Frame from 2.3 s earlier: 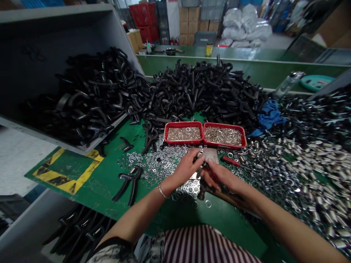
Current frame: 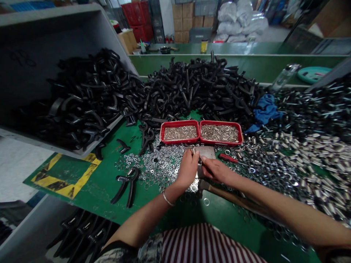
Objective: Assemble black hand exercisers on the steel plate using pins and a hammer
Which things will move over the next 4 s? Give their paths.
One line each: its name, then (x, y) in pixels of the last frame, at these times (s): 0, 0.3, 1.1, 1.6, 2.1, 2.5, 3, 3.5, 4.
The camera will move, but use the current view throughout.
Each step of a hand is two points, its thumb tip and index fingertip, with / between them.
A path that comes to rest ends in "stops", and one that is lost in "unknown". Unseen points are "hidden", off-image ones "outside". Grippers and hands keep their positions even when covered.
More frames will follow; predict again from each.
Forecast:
wooden-handled claw hammer: (223, 194) (223, 194) (222, 192) (231, 182) (235, 174) (233, 173) (238, 169) (235, 160) (229, 164)
left hand: (198, 151)/(197, 156) (200, 152)/(200, 156) (214, 147)/(213, 145) (209, 131)/(209, 133) (211, 128)/(213, 129) (202, 151)/(199, 154) (204, 153)/(200, 153) (205, 169)/(205, 147) (213, 174)/(201, 152)
right hand: (202, 159)/(206, 174) (204, 165)/(209, 170) (223, 196)/(225, 193) (233, 188)/(236, 189) (238, 180)/(237, 176) (233, 175)/(233, 175) (238, 175)/(237, 171) (235, 173)/(229, 156) (221, 163)/(215, 162)

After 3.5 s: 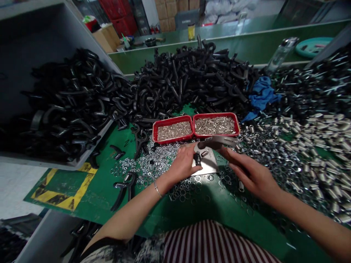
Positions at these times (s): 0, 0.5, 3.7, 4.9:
wooden-handled claw hammer: (231, 156) (225, 160) hidden hidden
black hand exerciser: (197, 158) (200, 162) (200, 172) (205, 166)
left hand: (202, 168)/(199, 145) (209, 172)/(195, 151) (205, 167)/(202, 154) (201, 154)/(201, 157)
right hand: (231, 169)/(224, 152) (216, 160)/(211, 159) (214, 153)/(203, 163) (207, 153)/(209, 159)

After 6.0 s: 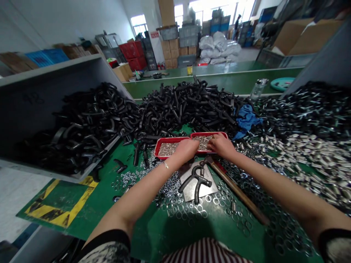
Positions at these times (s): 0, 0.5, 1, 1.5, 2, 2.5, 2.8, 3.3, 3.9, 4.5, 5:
wooden-handled claw hammer: (230, 183) (230, 183) (230, 183) (230, 183) (230, 183) (230, 183) (228, 180) (224, 174) (219, 168) (220, 166) (256, 160)
black hand exerciser: (197, 178) (197, 178) (197, 178) (197, 178) (197, 178) (186, 173) (190, 170) (192, 170) (194, 171) (194, 171) (189, 169)
left hand: (197, 147)/(196, 148) (198, 143)/(199, 144) (194, 145)/(195, 144) (196, 147)/(198, 147) (188, 147)/(191, 146) (176, 172)/(178, 171) (188, 164)/(186, 167) (191, 163)/(187, 166) (195, 166)/(193, 167) (190, 175)/(193, 166) (188, 168)/(184, 153)
right hand: (209, 145)/(211, 145) (207, 142)/(206, 144) (205, 211)/(203, 213) (192, 200)/(189, 202) (184, 187)/(182, 188) (214, 172)/(215, 172) (204, 163)/(205, 165) (202, 162)/(202, 164) (216, 173)/(219, 169) (215, 163)/(217, 169) (249, 153)/(252, 162)

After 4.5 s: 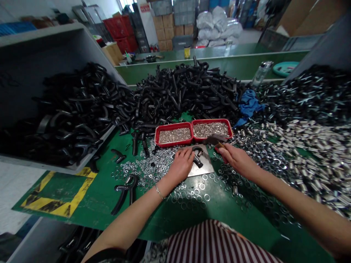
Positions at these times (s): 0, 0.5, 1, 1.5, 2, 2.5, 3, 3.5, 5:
wooden-handled claw hammer: (226, 150) (262, 144) (272, 153) stops
small red-handled tool: (220, 152) (220, 152) (220, 148) (205, 141) (201, 149) (213, 141) hidden hidden hidden
left hand: (193, 161)/(196, 153) (191, 155)/(186, 140) (193, 161)/(195, 151) (196, 165)/(192, 156) (196, 166)/(191, 157) (196, 164)/(193, 154) (168, 135)/(169, 136) (168, 132)/(167, 133) (196, 159)/(194, 159)
right hand: (220, 148)/(221, 154) (253, 137)/(255, 146) (221, 150)/(225, 151) (202, 144)/(203, 145) (197, 152)/(199, 152) (209, 143)/(211, 148) (188, 133)/(190, 135) (181, 133)/(182, 133) (228, 154)/(223, 151)

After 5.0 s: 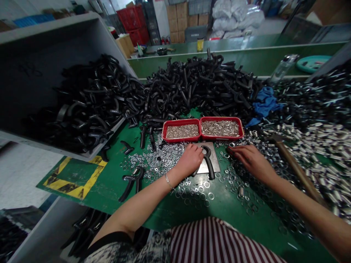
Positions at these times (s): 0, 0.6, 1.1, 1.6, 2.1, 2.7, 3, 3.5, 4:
wooden-handled claw hammer: (290, 159) (291, 159) (299, 162) (232, 155) (228, 160) (233, 162) (230, 163) (232, 162) (231, 142)
left hand: (202, 157)/(200, 157) (204, 157)/(201, 159) (200, 151)/(199, 147) (177, 131)/(177, 131) (178, 127)/(178, 127) (200, 144)/(201, 145) (200, 145)/(201, 146) (202, 147)/(200, 148) (202, 157)/(202, 153)
right hand: (237, 155)/(232, 151) (285, 159)/(288, 154) (291, 145)/(287, 154) (229, 162)/(232, 168) (226, 161)/(231, 171) (231, 165)/(232, 172) (230, 166)/(232, 174) (232, 164)/(232, 170) (232, 147)/(230, 151)

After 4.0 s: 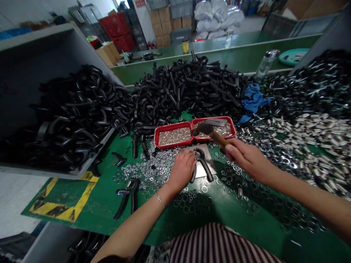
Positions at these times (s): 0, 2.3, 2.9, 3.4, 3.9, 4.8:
wooden-handled claw hammer: (224, 143) (243, 184) stops
short black plastic handle piece: (118, 159) hidden (150, 158) (191, 162) (193, 164) (198, 164)
left hand: (197, 162)/(197, 158) (144, 167)/(146, 167) (167, 156)/(164, 153) (208, 163)/(205, 160) (209, 166)/(206, 163) (213, 164)/(212, 162)
right hand: (224, 150)/(223, 154) (273, 132)/(277, 140) (274, 129)/(272, 125) (279, 135)/(284, 137) (265, 128)/(269, 128) (257, 129)/(257, 128)

